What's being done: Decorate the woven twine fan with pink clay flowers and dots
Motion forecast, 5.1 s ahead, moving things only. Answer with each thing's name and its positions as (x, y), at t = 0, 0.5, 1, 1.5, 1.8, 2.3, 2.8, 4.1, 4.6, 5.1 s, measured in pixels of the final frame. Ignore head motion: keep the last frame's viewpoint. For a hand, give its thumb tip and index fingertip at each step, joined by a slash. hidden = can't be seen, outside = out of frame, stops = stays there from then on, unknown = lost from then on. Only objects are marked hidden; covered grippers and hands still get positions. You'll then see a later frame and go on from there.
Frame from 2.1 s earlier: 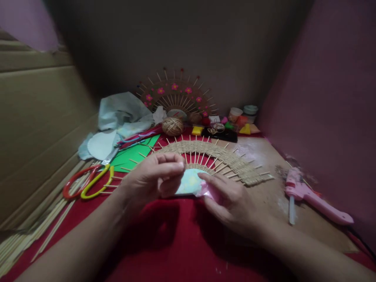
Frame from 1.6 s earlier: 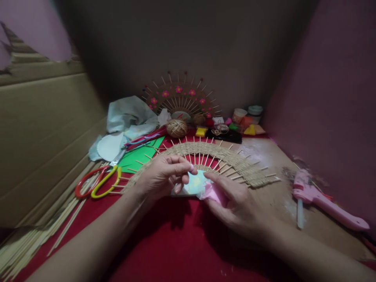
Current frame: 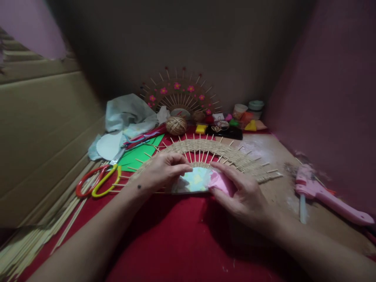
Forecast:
pink clay in plastic wrapper: (221, 183) (221, 183) (219, 183) (219, 183) (218, 184) (215, 188) (211, 193) stops
tiny pink clay ball: hidden hidden hidden hidden hidden hidden (204, 186) (194, 169) (191, 166) (188, 161)
left hand: (192, 168)/(191, 172) (193, 171)/(195, 174) (192, 174)/(195, 175) (190, 174)/(189, 176) (191, 170)/(192, 173) (202, 181)/(206, 182) (204, 186)/(210, 187) (196, 167)/(195, 170) (194, 165)/(194, 165) (190, 163)/(198, 162)
right hand: (217, 186)/(210, 165) (217, 186)/(211, 165) (217, 187)/(211, 166) (216, 187)/(209, 167) (214, 188)/(209, 165) (213, 192)/(210, 163) (209, 198)/(200, 175) (211, 197)/(203, 175) stops

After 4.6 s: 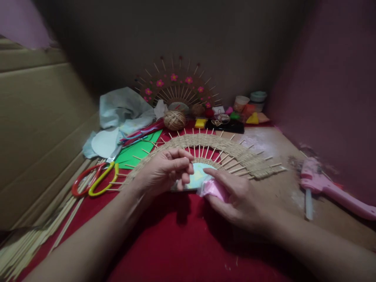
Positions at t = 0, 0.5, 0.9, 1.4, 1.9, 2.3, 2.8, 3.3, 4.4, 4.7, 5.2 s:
tiny pink clay ball: (190, 162) (186, 157) (182, 153) (187, 155) (194, 165) (195, 167) (195, 166) hidden (195, 168) stops
left hand: (193, 161)/(193, 162) (189, 159)/(197, 158) (186, 155)/(187, 152) (190, 154)/(191, 162) (195, 164)/(195, 165) (197, 167)/(198, 166) (196, 165)/(198, 165) (194, 164)/(193, 168) (194, 165)/(196, 167) (195, 165)/(197, 166) (192, 162)/(196, 160)

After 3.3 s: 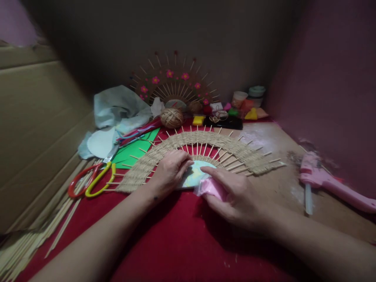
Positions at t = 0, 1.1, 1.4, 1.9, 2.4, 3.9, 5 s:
pink clay in plastic wrapper: (211, 188) (211, 188) (211, 188) (211, 187) (211, 188) (216, 181) (214, 186)
tiny pink clay ball: hidden hidden hidden hidden hidden (180, 155) (188, 165)
left hand: (192, 162)/(191, 166) (192, 163)/(193, 165) (193, 163)/(195, 164) (189, 159)/(193, 158) (188, 156)/(191, 157) (182, 158)/(180, 161) (190, 163)/(192, 163)
right hand: (211, 194)/(200, 170) (211, 193)/(200, 170) (211, 193)/(200, 170) (211, 192)/(201, 169) (211, 194)/(201, 170) (212, 185)/(203, 161) (213, 190)/(202, 165)

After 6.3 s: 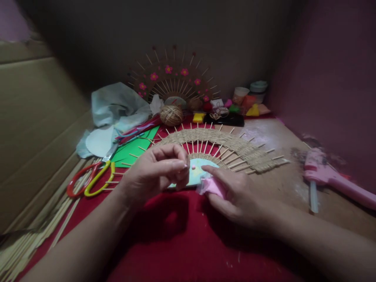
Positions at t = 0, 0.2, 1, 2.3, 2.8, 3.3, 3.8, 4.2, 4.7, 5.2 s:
pink clay in plastic wrapper: (213, 186) (214, 187) (214, 187) (213, 185) (214, 185) (225, 175) (228, 183) (227, 184) (225, 184) (223, 189)
tiny pink clay ball: (186, 165) (198, 170) (190, 161) (174, 149) (172, 145) (179, 159) (183, 159) (187, 164) hidden hidden
left hand: (192, 168)/(190, 170) (196, 170)/(198, 165) (188, 157)/(192, 163) (176, 147)/(174, 150) (177, 146)/(174, 145) (181, 159)/(183, 158) (183, 158)/(186, 162) (186, 165)/(191, 162) (186, 167)/(194, 161) (201, 179)/(204, 178)
right hand: (212, 192)/(201, 169) (211, 192)/(200, 167) (212, 193)/(200, 167) (214, 195)/(201, 163) (215, 194)/(199, 164) (222, 178)/(212, 154) (224, 187)/(213, 161) (225, 189)/(214, 162) (225, 189)/(213, 163) (224, 195)/(211, 160)

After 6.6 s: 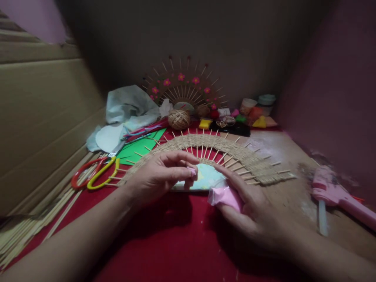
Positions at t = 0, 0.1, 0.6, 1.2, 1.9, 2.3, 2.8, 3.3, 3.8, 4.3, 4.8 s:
tiny pink clay ball: (193, 172) (194, 171) (195, 170) (188, 165) (184, 160) (185, 162) (183, 154) (203, 162) (207, 169) (204, 173) (203, 175)
left hand: (192, 175)/(196, 166) (193, 174)/(196, 167) (194, 169)/(197, 169) (192, 168)/(192, 163) (188, 159)/(188, 161) (188, 161)/(188, 167) (185, 151)/(190, 166) (204, 161)/(208, 167) (208, 173)/(209, 175) (207, 175)/(209, 174) (202, 163)/(205, 163)
right hand: (226, 204)/(215, 167) (226, 205)/(214, 169) (227, 206)/(213, 174) (225, 205)/(213, 174) (225, 206)/(212, 176) (226, 206)/(212, 176) (226, 206)/(213, 175) (227, 204)/(215, 170) (230, 202)/(217, 166) (227, 203)/(215, 170) (225, 203)/(214, 171)

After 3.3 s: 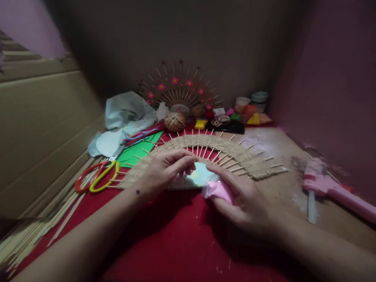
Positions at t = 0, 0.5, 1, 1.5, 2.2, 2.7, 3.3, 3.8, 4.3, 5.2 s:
tiny pink clay ball: (194, 160) (202, 167) (198, 171) stops
tiny pink clay ball: hidden hidden hidden hidden (206, 188) (196, 177) (192, 160) (193, 174) (187, 163) (185, 161)
left hand: (195, 159)/(199, 165) (202, 171)/(203, 173) (201, 172)/(203, 172) (195, 161)/(198, 161) (211, 188)/(212, 192) (198, 180)/(194, 183) (193, 162)/(195, 164) (195, 184)/(193, 187) (189, 163)/(194, 162) (187, 160)/(184, 159)
right hand: (219, 198)/(207, 167) (221, 196)/(207, 163) (219, 198)/(206, 166) (218, 197)/(206, 168) (216, 200)/(203, 169) (217, 197)/(205, 174) stops

